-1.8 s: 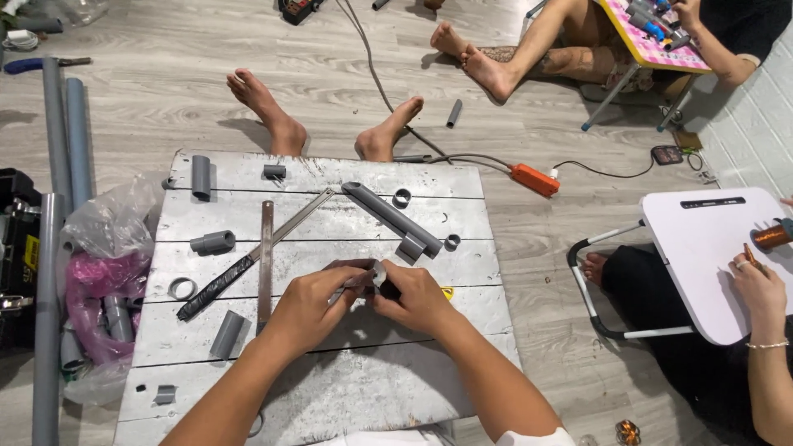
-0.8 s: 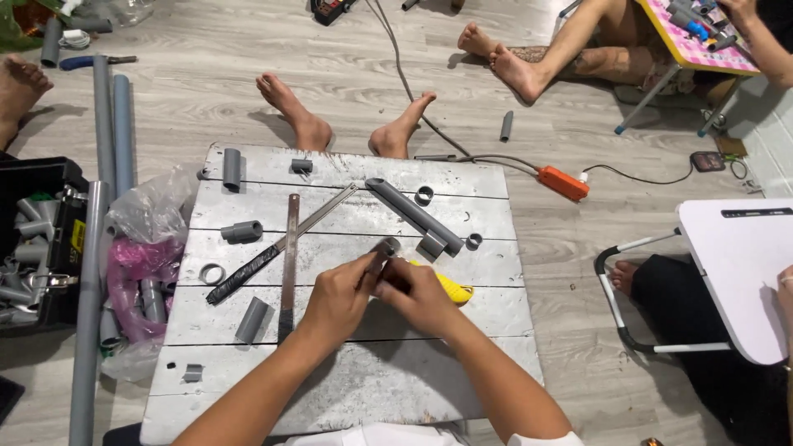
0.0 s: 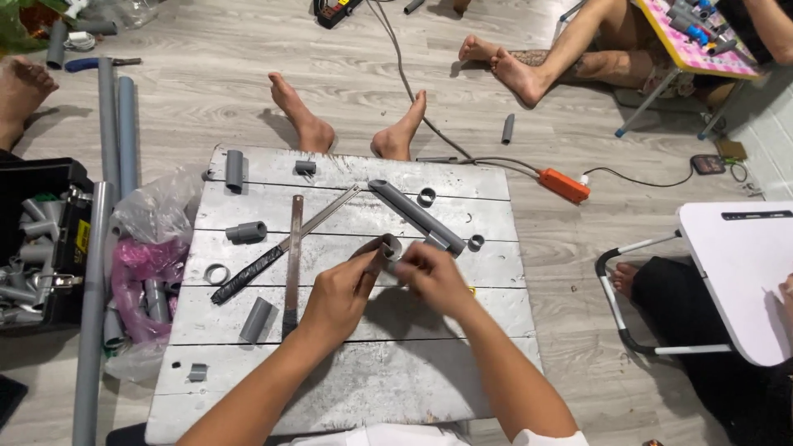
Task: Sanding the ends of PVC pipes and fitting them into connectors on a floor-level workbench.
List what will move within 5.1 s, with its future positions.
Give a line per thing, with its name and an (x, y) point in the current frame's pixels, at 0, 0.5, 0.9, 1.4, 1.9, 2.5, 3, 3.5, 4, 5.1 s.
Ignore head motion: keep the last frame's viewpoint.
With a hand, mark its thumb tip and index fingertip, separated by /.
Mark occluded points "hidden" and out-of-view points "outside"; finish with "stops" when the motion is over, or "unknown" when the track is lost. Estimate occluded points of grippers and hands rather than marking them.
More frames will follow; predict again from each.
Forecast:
dark red sandpaper sheet: (375, 254) (374, 252) (377, 259) (374, 258) (378, 254) (376, 262) (368, 259) (364, 268) (343, 242) (364, 252)
short gray PVC pipe: (394, 253) (395, 253) (403, 265) (399, 259) (402, 258) (423, 243) (514, 128) (512, 130) (426, 207) (400, 244)
left hand: (374, 270)/(383, 254) (374, 270)/(386, 253) (378, 273)/(391, 257) (374, 271)/(388, 253) (376, 271)/(389, 254) (372, 273)/(386, 260) (369, 272)/(380, 268) (375, 272)/(365, 279) (351, 247)/(357, 252) (379, 265)/(388, 238)
right hand: (397, 271)/(401, 273) (393, 272)/(399, 273) (391, 280)/(397, 275) (392, 277)/(398, 271) (401, 274)/(403, 271) (425, 248)/(427, 250) (514, 132)/(551, 103) (513, 136)/(555, 104) (428, 213)/(427, 207) (392, 265)/(401, 257)

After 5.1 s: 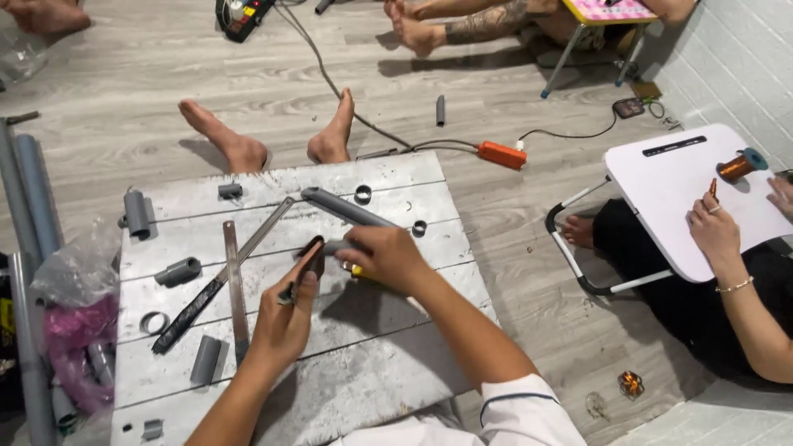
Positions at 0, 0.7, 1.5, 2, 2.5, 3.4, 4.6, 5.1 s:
dark red sandpaper sheet: (306, 263) (308, 254) (307, 259) (307, 263) (314, 260) (324, 265) stops
short gray PVC pipe: (338, 248) (336, 249) (328, 269) (326, 274) (325, 277) (361, 250) (363, 240) (363, 240)
long gray PVC pipe: (27, 353) (27, 353) (27, 353) (27, 353) (27, 353) (44, 396) (513, 59) (625, 67)
left hand: (309, 275)/(320, 245) (303, 273)/(318, 245) (302, 268)/(319, 240) (307, 276)/(320, 251) (297, 292)/(311, 249) outside (129, 272)/(145, 226) unknown
right hand: (334, 270)/(342, 261) (333, 275)/(339, 261) (324, 282)/(334, 267) (320, 288)/(332, 278) (328, 288)/(335, 277) (353, 261)/(362, 247) (518, 132)/(519, 135) (598, 127)/(593, 135)

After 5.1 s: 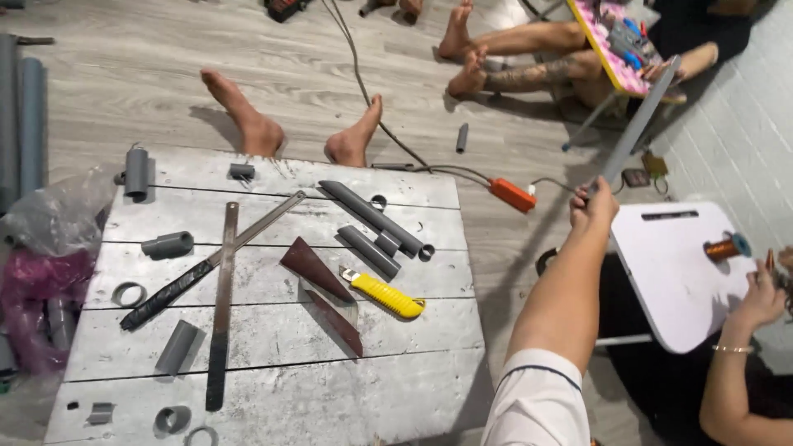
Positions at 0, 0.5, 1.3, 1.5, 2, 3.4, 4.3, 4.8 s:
dark red sandpaper sheet: (313, 270) (313, 270) (313, 270) (313, 270) (313, 270) (313, 270) (341, 294) (283, 250)
right hand: (603, 178)/(597, 185) (393, 252)/(390, 231) (372, 302)/(373, 279) (371, 303)/(372, 281) (371, 303)/(373, 280) (372, 307)/(372, 286) (368, 312)/(368, 288) (365, 279)/(360, 270)

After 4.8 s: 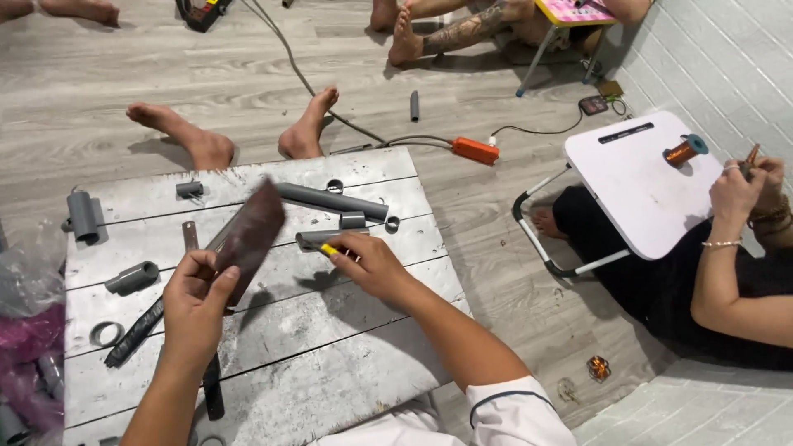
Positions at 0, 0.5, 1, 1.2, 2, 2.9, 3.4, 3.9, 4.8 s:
dark red sandpaper sheet: (249, 240) (245, 238) (191, 225) (197, 236) (203, 250) (189, 232) (197, 232) (187, 246) (202, 239)
yellow utility knife: (335, 253) (329, 269) (283, 287) (315, 301) stops
medium gray PVC pipe with slanted end: (331, 201) (331, 201) (331, 201) (331, 201) (327, 203) (261, 247) (262, 254) (293, 248) (280, 211)
left hand: (232, 269)/(219, 271) (215, 251)/(219, 242) (187, 247)/(183, 237) (178, 245)/(179, 228) (201, 253)/(195, 237) (176, 258)/(195, 269) (198, 259)/(206, 280) (158, 258)/(197, 270) (179, 262)/(211, 282)
right hand: (330, 254)/(325, 246) (327, 249)/(320, 242) (311, 287)/(309, 274) (326, 251)/(325, 243) (359, 212)/(361, 205) (306, 257)/(308, 240) (294, 263)/(299, 241) (323, 244)/(321, 269) (311, 234)/(303, 212)

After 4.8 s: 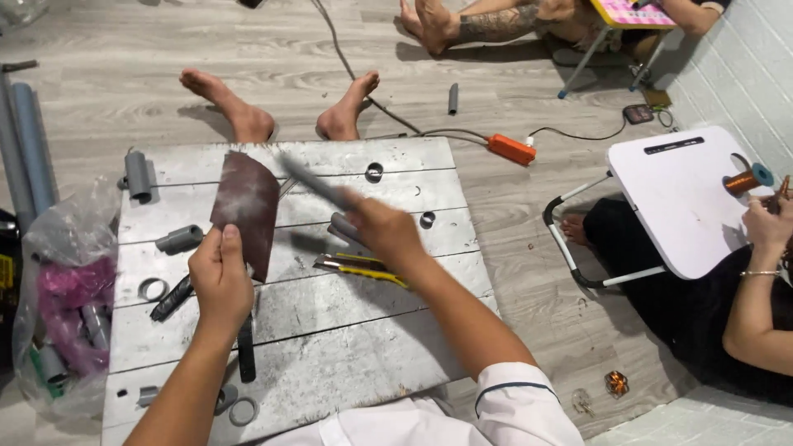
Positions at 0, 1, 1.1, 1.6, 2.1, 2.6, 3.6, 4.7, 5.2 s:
dark red sandpaper sheet: (245, 211) (245, 215) (247, 215) (268, 227) (273, 230) (271, 221) (267, 220) (271, 216) (261, 216)
short gray PVC pipe: (347, 229) (340, 235) (336, 229) (297, 237) (287, 240) (289, 259) (301, 223) (300, 241) (290, 226)
medium gray PVC pipe with slanted end: (325, 190) (385, 195) stops
left hand: (224, 230)/(249, 253) (239, 223)/(256, 214) (223, 233)/(253, 236) (261, 237)/(276, 289) (271, 239)/(277, 285) (272, 236)/(276, 288) (268, 236)/(273, 290) (269, 234)/(280, 281) (281, 230)/(296, 266)
right hand: (347, 216)/(341, 194) (354, 249)/(360, 229) (338, 245)/(347, 224) (312, 248)/(317, 222) (308, 255)/(311, 240) (300, 269)/(301, 246) (308, 237)/(311, 212) (309, 253)/(310, 228) (321, 239)/(324, 216)

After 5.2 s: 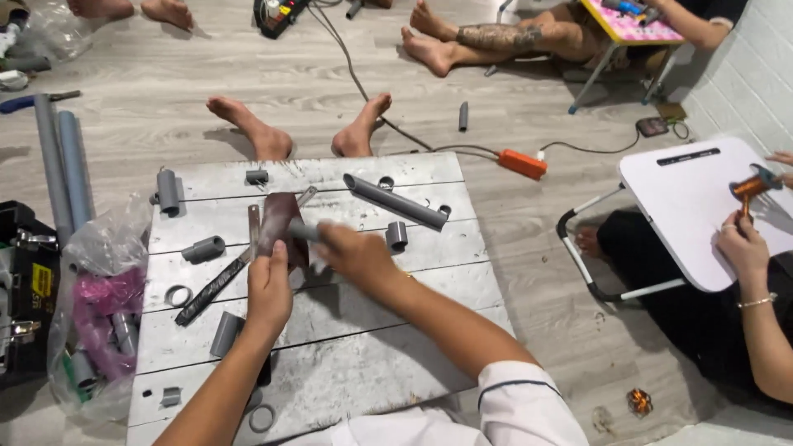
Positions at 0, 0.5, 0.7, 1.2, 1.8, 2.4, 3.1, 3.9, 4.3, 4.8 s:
dark red sandpaper sheet: (281, 227) (292, 226) (282, 226) (287, 225) (287, 227) (286, 230) (293, 229) (299, 233) (299, 225) (284, 227)
short gray PVC pipe: (307, 233) (324, 227) (317, 230) (324, 225) (315, 248) (323, 236) (321, 226) (312, 251) (325, 222) (315, 239)
left hand: (300, 240)/(313, 274) (291, 243)/(313, 270) (288, 245)/(290, 287) (295, 242)/(301, 285) (296, 241)/(300, 283) (286, 236)/(296, 280) (295, 242)/(302, 282) (300, 245)/(302, 289) (301, 244)/(303, 290) (287, 245)/(291, 292)
right hand: (336, 249)/(340, 227) (330, 242)/(334, 221) (327, 249)/(327, 230) (328, 242)/(332, 218) (321, 265)/(320, 242) (333, 251)/(330, 230) (327, 245)/(334, 223) (316, 268)/(320, 246) (334, 241)/(335, 221) (323, 257)/(325, 234)

